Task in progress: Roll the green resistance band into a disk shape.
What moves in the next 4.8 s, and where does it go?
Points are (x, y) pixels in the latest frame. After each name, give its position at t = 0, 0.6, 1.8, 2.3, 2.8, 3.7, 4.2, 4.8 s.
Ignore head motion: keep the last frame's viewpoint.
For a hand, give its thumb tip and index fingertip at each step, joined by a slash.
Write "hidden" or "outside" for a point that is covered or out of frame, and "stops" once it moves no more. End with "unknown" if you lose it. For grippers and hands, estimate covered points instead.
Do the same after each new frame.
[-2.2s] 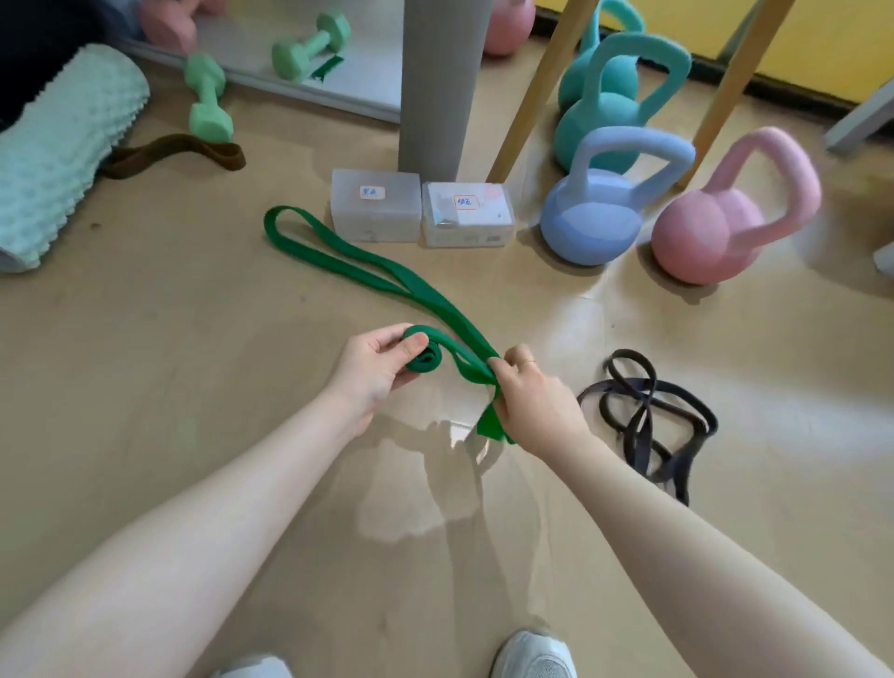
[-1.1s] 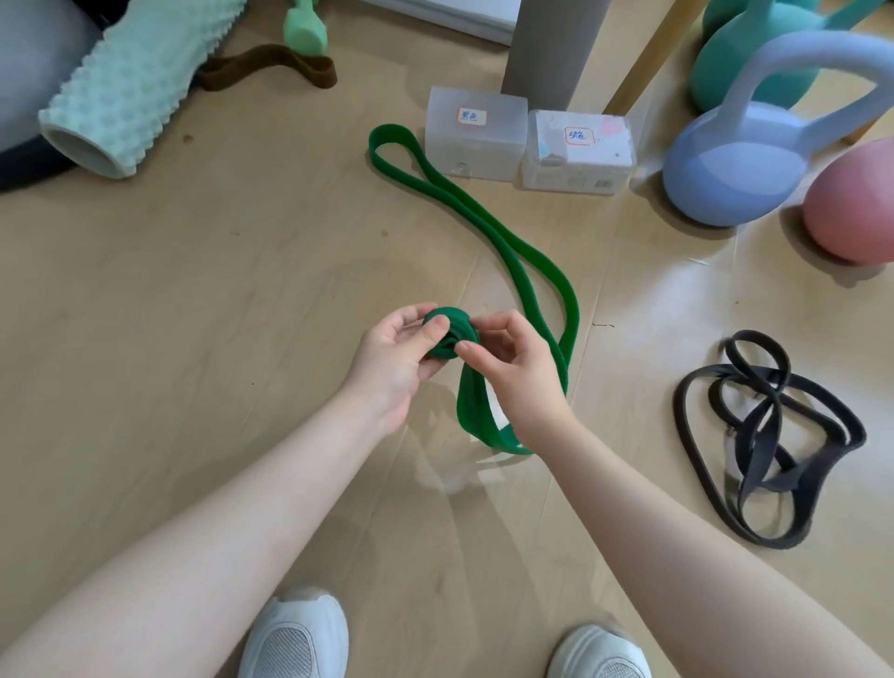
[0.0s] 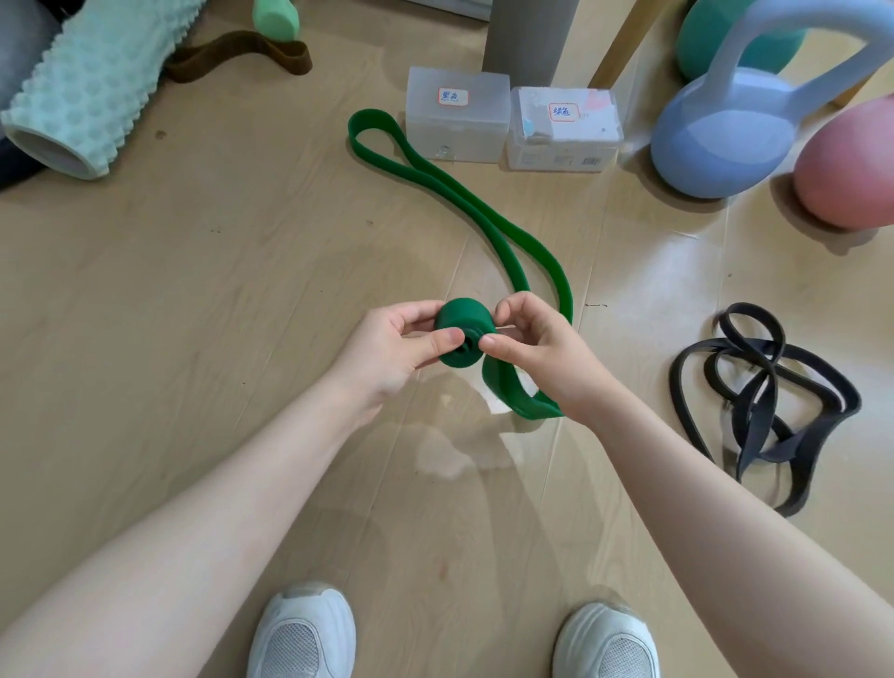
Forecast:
green resistance band: (465, 331) (452, 305) (458, 363) (441, 336) (445, 328) (435, 355) (422, 332) (410, 297)
left hand: (457, 332)/(461, 302) (439, 296)/(447, 286) (458, 363)/(462, 337) (434, 330)/(437, 306) (433, 315)/(437, 307) (440, 363)/(432, 340) (417, 343)/(414, 307) (399, 296)/(394, 286)
right hand: (475, 342)/(491, 328) (463, 319)/(475, 302) (488, 384)/(488, 362) (468, 354)/(469, 328) (463, 335)/(466, 315) (462, 349)/(464, 340) (453, 357)/(448, 323) (416, 314)/(424, 275)

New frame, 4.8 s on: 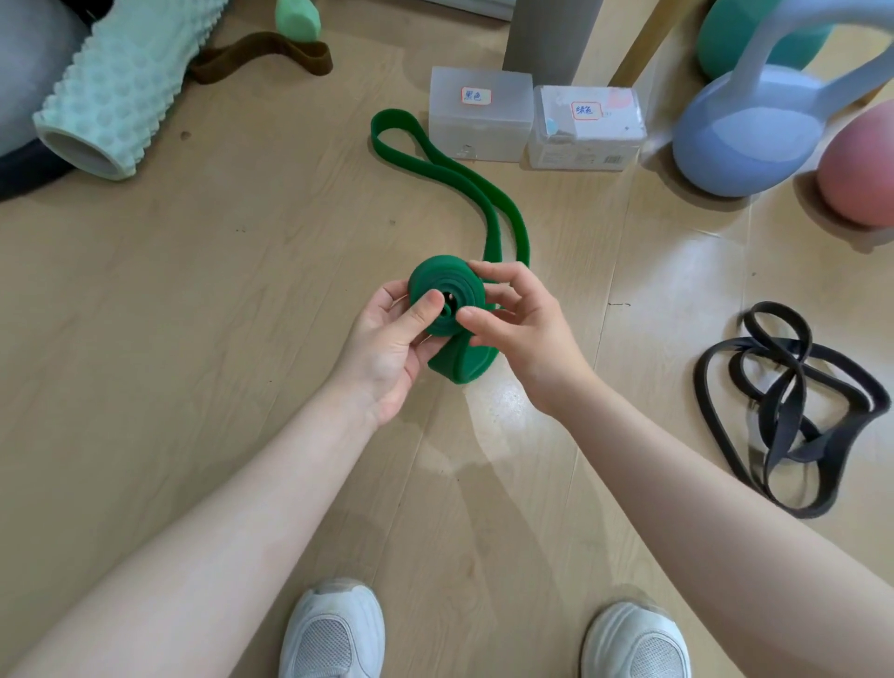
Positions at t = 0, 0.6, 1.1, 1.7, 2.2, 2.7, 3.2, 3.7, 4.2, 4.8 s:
green resistance band: (448, 295) (481, 368) (489, 338) (490, 334) (481, 384) (465, 383) (491, 323) (494, 378) (490, 337) (493, 330)
left hand: (438, 293)/(432, 284) (493, 377)/(504, 343) (478, 346)/(491, 303) (476, 336)/(481, 293) (487, 401)/(495, 360) (460, 391)/(467, 352) (466, 340)/(475, 288) (504, 399)/(512, 353) (488, 362)/(514, 307) (482, 330)/(483, 289)
right hand: (455, 312)/(463, 273) (492, 373)/(492, 308) (512, 368)/(504, 310) (508, 349)/(504, 342) (500, 397)/(493, 351) (489, 387)/(474, 362) (502, 345)/(502, 287) (501, 390)/(504, 335) (508, 368)/(500, 313) (513, 341)/(511, 311)

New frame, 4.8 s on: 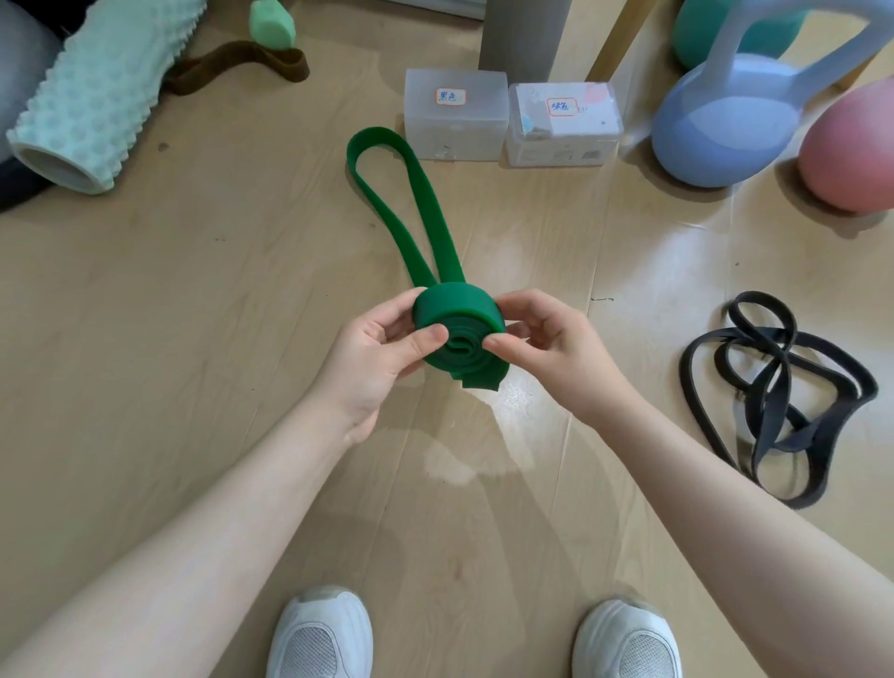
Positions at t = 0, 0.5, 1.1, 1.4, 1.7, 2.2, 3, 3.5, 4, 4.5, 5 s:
green resistance band: (460, 330) (467, 352) (454, 384) (438, 324) (470, 192) (538, 141) (437, 305) (439, 332) (429, 305) (453, 382) (448, 362)
left hand: (447, 331)/(448, 289) (456, 347)/(462, 332) (469, 384)/(470, 359) (428, 321)/(439, 284) (437, 165)/(459, 143) (504, 105)/(527, 96) (444, 308)/(448, 267) (440, 328)/(450, 295) (414, 296)/(417, 261) (449, 380)/(449, 355) (446, 358)/(444, 330)
right hand: (480, 341)/(478, 311) (485, 334)/(473, 323) (466, 399)/(450, 349) (509, 343)/(503, 320) (594, 183)/(603, 182) (724, 90)/(747, 73) (459, 311)/(445, 266) (475, 330)/(460, 299) (457, 319)/(462, 276) (455, 381)/(441, 348) (474, 358)/(473, 324)

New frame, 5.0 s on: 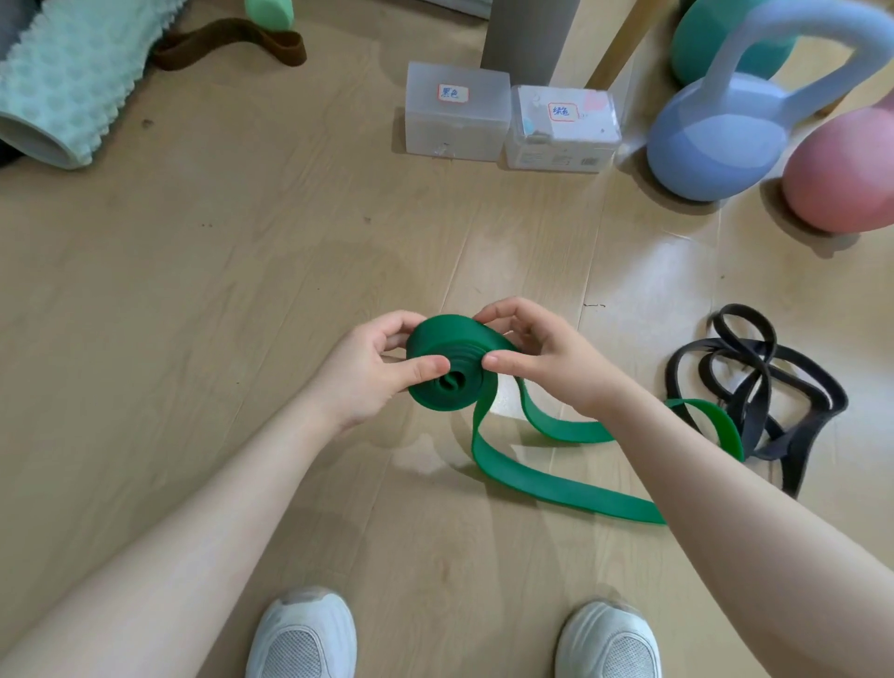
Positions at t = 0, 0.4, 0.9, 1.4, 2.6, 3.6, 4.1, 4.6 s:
green resistance band: (450, 363) (436, 328) (463, 380) (473, 360) (455, 416) (458, 365) (466, 382) (447, 354)
left hand: (449, 359)/(448, 331) (419, 307)/(416, 296) (443, 364)/(443, 338) (461, 358)/(464, 318) (456, 402)/(466, 376) (432, 362)/(441, 348) (470, 368)/(473, 346) (428, 331)/(430, 318)
right hand: (476, 360)/(476, 326) (463, 330)/(470, 304) (467, 369)/(456, 344) (490, 362)/(497, 329) (458, 400)/(459, 355) (483, 350)/(474, 323) (473, 369)/(470, 325) (469, 338)/(460, 311)

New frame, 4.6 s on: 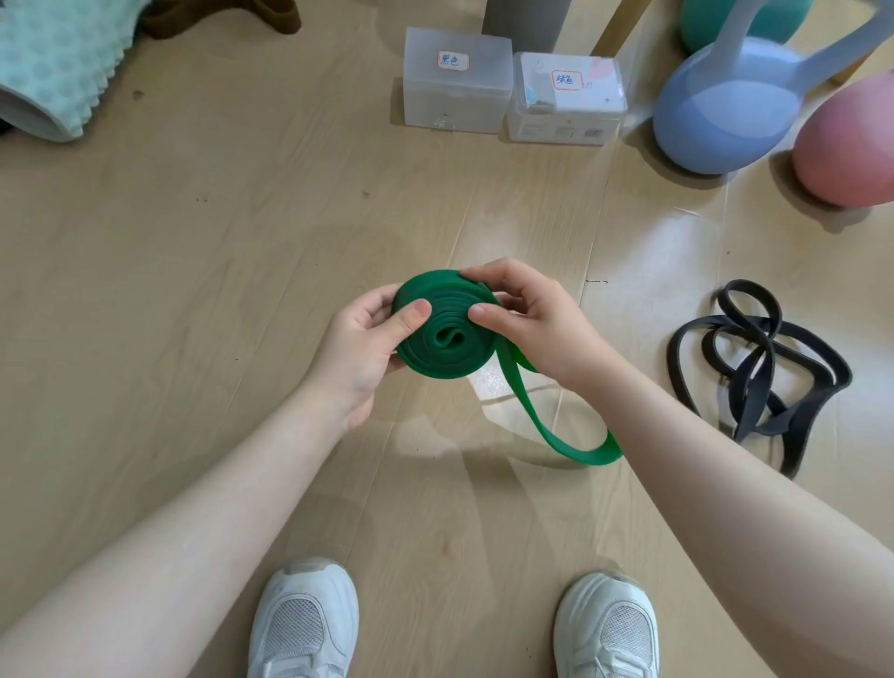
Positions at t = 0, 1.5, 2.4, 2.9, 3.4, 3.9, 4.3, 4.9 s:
green resistance band: (446, 324) (470, 372) (455, 326) (472, 385) (454, 374) (461, 374) (457, 391) (461, 375)
left hand: (427, 300)/(428, 288) (472, 360)/(468, 341) (435, 294)/(434, 279) (481, 361)/(482, 337) (458, 354)/(467, 329) (444, 361)/(445, 337) (466, 385)/(466, 357) (449, 349)/(447, 332)
right hand: (468, 308)/(459, 280) (482, 352)/(470, 326) (489, 331)/(498, 305) (486, 360)/(473, 339) (480, 363)/(478, 334) (478, 359)/(471, 327) (457, 382)/(474, 334) (486, 369)/(486, 342)

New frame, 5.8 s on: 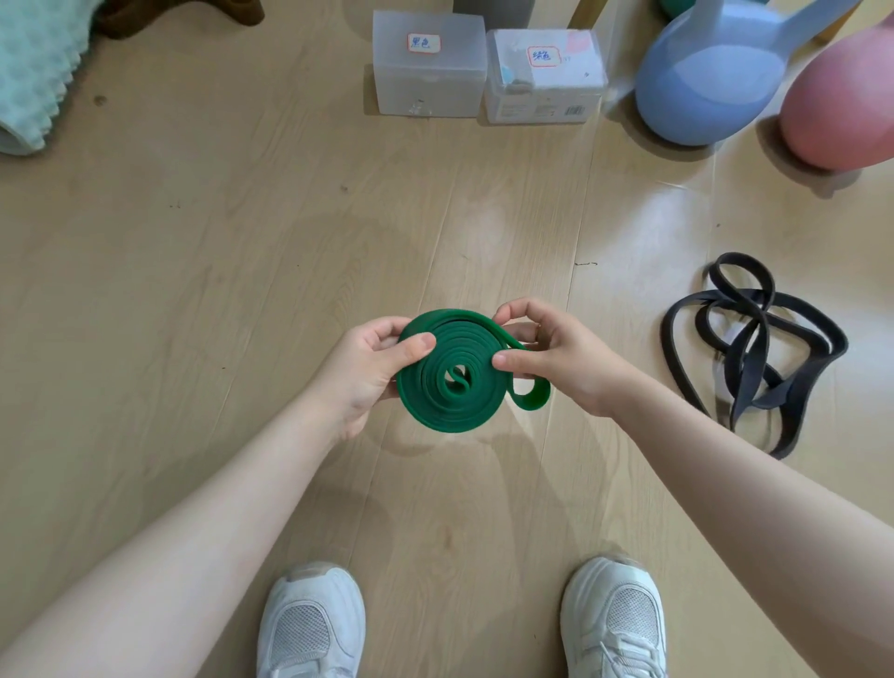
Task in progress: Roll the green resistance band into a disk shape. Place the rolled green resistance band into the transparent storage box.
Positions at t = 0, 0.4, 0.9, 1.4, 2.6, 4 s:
green resistance band: (453, 370) (451, 385) (438, 359) (417, 304) (511, 49) (494, 122)
left hand: (431, 340)/(434, 335) (453, 376)/(448, 330) (416, 337)/(407, 315) (398, 296)/(373, 275) (512, 23)/outside (493, 106)/(497, 81)
right hand: (494, 362)/(494, 329) (479, 365)/(468, 335) (490, 334)/(490, 316) (432, 316)/(444, 259) (526, 51)/outside (531, 103)/(529, 42)

